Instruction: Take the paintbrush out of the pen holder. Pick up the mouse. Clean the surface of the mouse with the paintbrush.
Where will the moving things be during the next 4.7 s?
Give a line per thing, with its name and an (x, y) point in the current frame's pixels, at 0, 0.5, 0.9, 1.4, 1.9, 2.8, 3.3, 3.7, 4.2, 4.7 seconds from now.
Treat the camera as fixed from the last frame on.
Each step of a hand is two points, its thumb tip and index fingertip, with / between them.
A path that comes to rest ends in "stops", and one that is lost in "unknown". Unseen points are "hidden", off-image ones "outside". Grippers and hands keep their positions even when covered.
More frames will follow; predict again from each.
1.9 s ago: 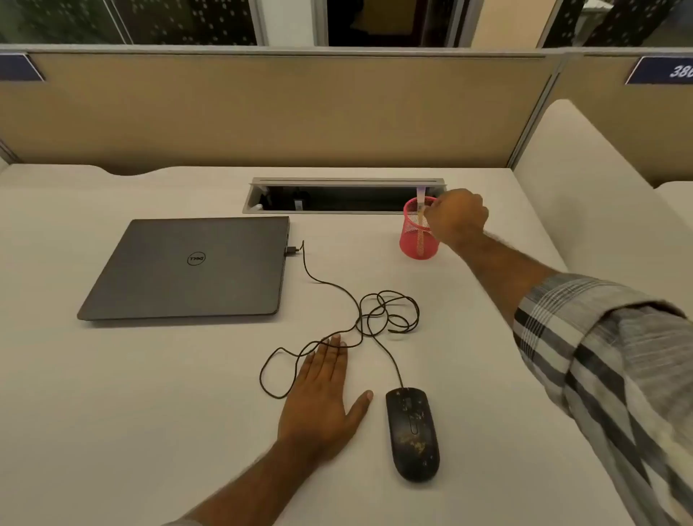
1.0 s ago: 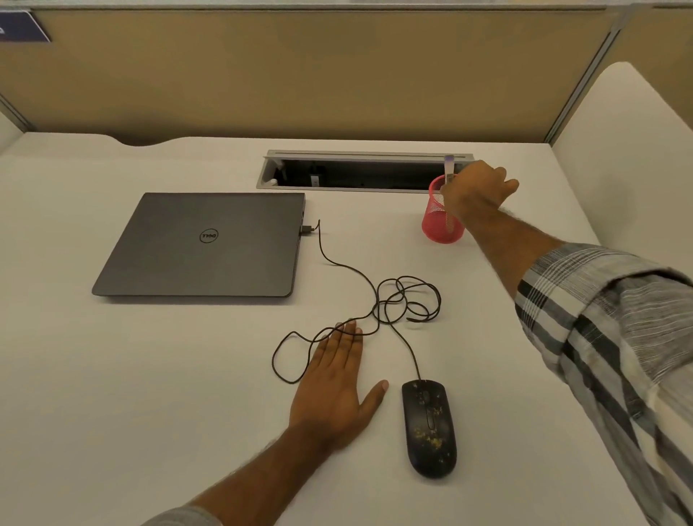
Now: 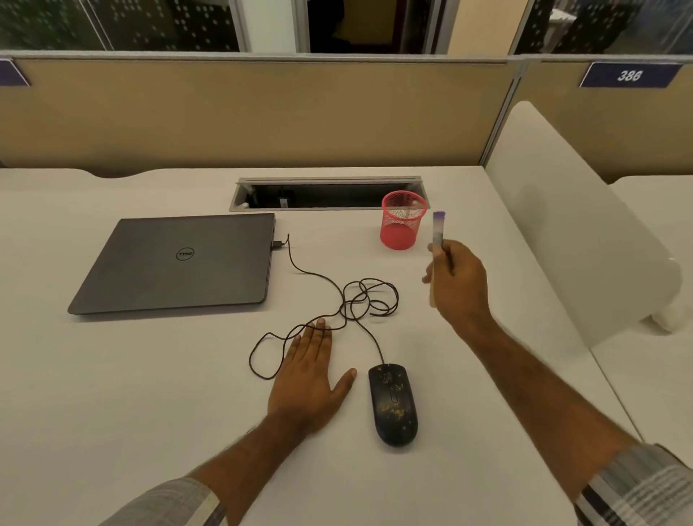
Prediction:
wooden paintbrush with purple bristles: (435, 258) (442, 321) (443, 360) (430, 364) (423, 364) (465, 375) (464, 430) outside outside outside
black wired computer mouse: (393, 403) (393, 403) (393, 403) (393, 403) (394, 402) (434, 421) (423, 485) outside outside outside
left hand: (350, 368)/(324, 321) (350, 367)/(324, 322) (356, 385)/(329, 341) (395, 458)/(366, 359) (401, 446)/(372, 361) (441, 491)/(402, 374) outside/(394, 414) outside/(392, 517) outside outside
right hand: (440, 249)/(430, 250) (444, 328)/(434, 319) (452, 372)/(445, 371) (437, 381)/(429, 382) (431, 381)/(423, 386) (479, 387)/(467, 396) (475, 450)/(462, 457) outside outside outside

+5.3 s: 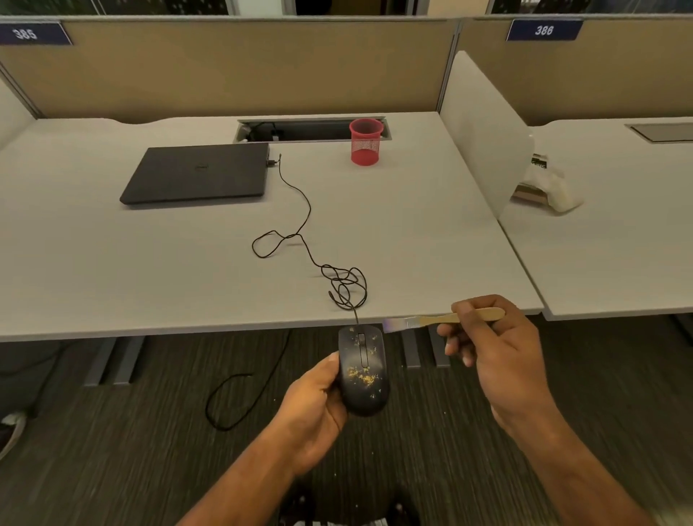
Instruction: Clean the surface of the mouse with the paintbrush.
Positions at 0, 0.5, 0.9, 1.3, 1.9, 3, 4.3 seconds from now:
wooden paintbrush with purple bristles: (444, 319) (421, 320) (410, 318) (406, 314) (422, 312) (416, 320) (423, 334)
right hand: (462, 303)/(451, 309) (441, 301)/(435, 304) (427, 299)/(421, 301) (421, 294)/(416, 296) (438, 292)/(434, 294) (431, 302)/(426, 302) (438, 316)/(432, 317)

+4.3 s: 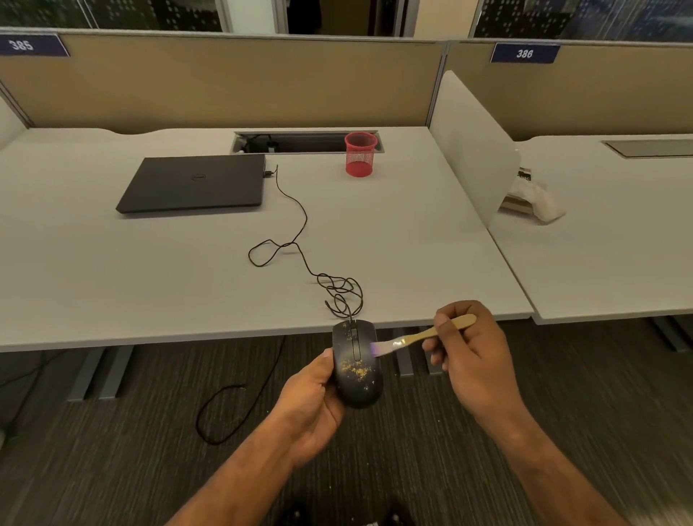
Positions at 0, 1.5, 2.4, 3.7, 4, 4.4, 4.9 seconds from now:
wooden paintbrush with purple bristles: (424, 335) (420, 347) (419, 344) (406, 351) (409, 347) (403, 358) (403, 357)
black wired computer mouse: (356, 363) (354, 351) (352, 340) (355, 321) stops
left hand: (331, 357)/(355, 353) (331, 346)/(354, 341) (329, 336)/(349, 332) (335, 317)/(353, 315) (333, 317)/(348, 314) stops
right hand: (438, 317)/(433, 319) (433, 330)/(427, 330) (432, 331)/(425, 331) (408, 356)/(394, 348) (417, 353)/(400, 343) (406, 364)/(390, 354) (411, 362)/(394, 352)

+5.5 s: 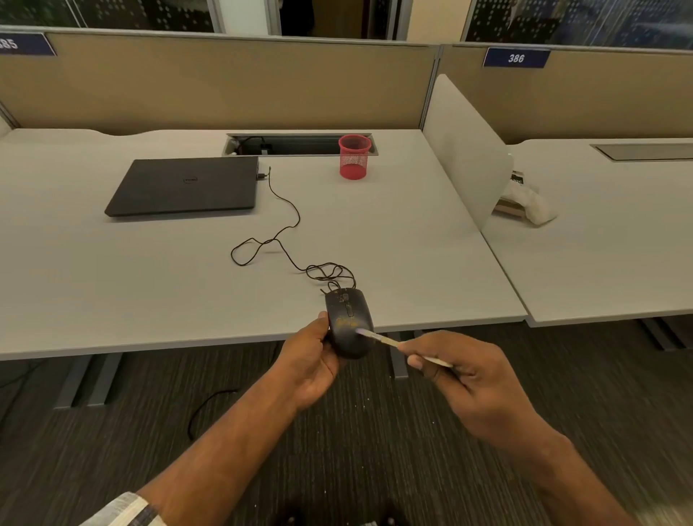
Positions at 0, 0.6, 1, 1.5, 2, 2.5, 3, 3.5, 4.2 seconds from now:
wooden paintbrush with purple bristles: (405, 348) (411, 364) (415, 347) (408, 353) (397, 358) (405, 359) (399, 355) (405, 351) (405, 386)
black wired computer mouse: (350, 322) (347, 326) (350, 327) (349, 331) (354, 342) (355, 338) stops
left hand: (329, 317)/(346, 314) (327, 322)/(344, 318) (329, 322)/(347, 318) (329, 326)/(347, 322) (333, 335)/(349, 332) (333, 332)/(351, 330) (334, 333)/(352, 331) (327, 330)/(346, 328) (325, 330)/(344, 328)
right hand: (415, 358)/(400, 344) (423, 371)/(407, 363) (428, 357)/(413, 346) (417, 362)/(401, 354) (406, 366)/(389, 357) (411, 366)/(396, 357) (405, 365)/(388, 351) (413, 361)/(400, 346) (413, 388)/(396, 381)

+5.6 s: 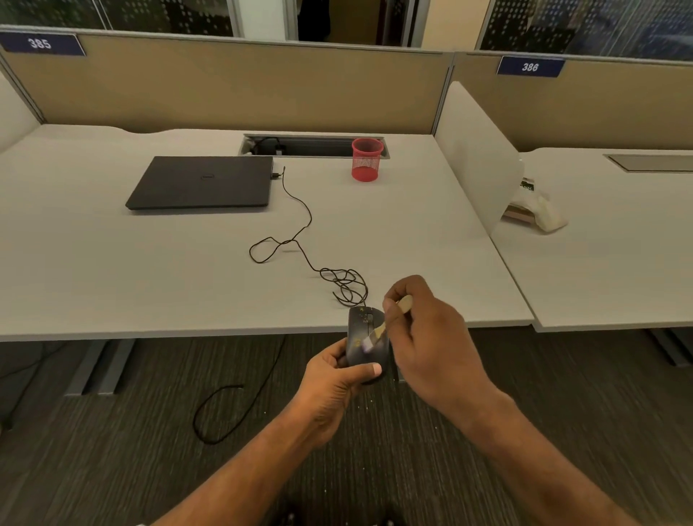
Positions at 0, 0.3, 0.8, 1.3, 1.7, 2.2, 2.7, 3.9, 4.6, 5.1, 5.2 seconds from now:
wooden paintbrush with purple bristles: (389, 322) (380, 307) (376, 318) (365, 320) (351, 336) (381, 320) (373, 305) (371, 308) (362, 312) (370, 276) (380, 275)
black wired computer mouse: (368, 343) (368, 348) (375, 349) (373, 348) (365, 353) (371, 343) (374, 353) (375, 359) (373, 356) stops
left hand: (380, 372)/(372, 341) (381, 373)/(375, 353) (383, 378)/(380, 357) (379, 376)/(376, 360) (383, 374)/(380, 359) (375, 379)/(380, 353) (380, 387)/(378, 360) (382, 391)/(381, 360) (380, 387)/(378, 359) stops
right hand: (384, 302)/(387, 301) (378, 284)/(380, 282) (372, 302)/(374, 301) (359, 306)/(361, 302) (337, 323)/(339, 314) (378, 299)/(380, 301) (366, 291)/(370, 291) (366, 293)/(369, 296) (349, 288)/(354, 294) (370, 252)/(377, 267) (380, 248)/(387, 265)

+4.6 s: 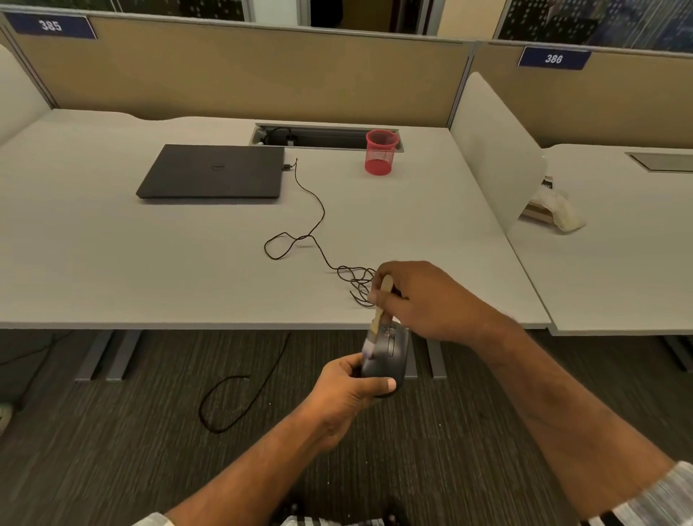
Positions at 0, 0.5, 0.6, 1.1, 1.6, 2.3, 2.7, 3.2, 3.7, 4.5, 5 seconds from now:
wooden paintbrush with purple bristles: (379, 312) (389, 276) (399, 275) (391, 296) (389, 311) (402, 311) (383, 328) (391, 337) (407, 335) (386, 311) (395, 301)
black wired computer mouse: (387, 357) (386, 354) (385, 353) (382, 360) (378, 365) (380, 371) stops
left hand: (394, 389)/(392, 359) (394, 388)/(390, 356) (392, 385)/(389, 355) (392, 391)/(386, 362) (388, 392)/(384, 365) (391, 400)/(385, 368) (396, 404)/(389, 374) (397, 401)/(392, 373) (395, 400)/(390, 369) (396, 407)/(388, 373) (392, 405)/(386, 372)
right hand: (366, 287)/(371, 294) (389, 251)/(396, 267) (400, 247)/(406, 264) (389, 276)/(392, 285) (386, 298)/(389, 301) (400, 282)/(401, 292) (381, 295)/(383, 302) (381, 304)/(385, 307) (402, 302)/(404, 310) (375, 283)/(384, 293) (387, 272)/(396, 284)

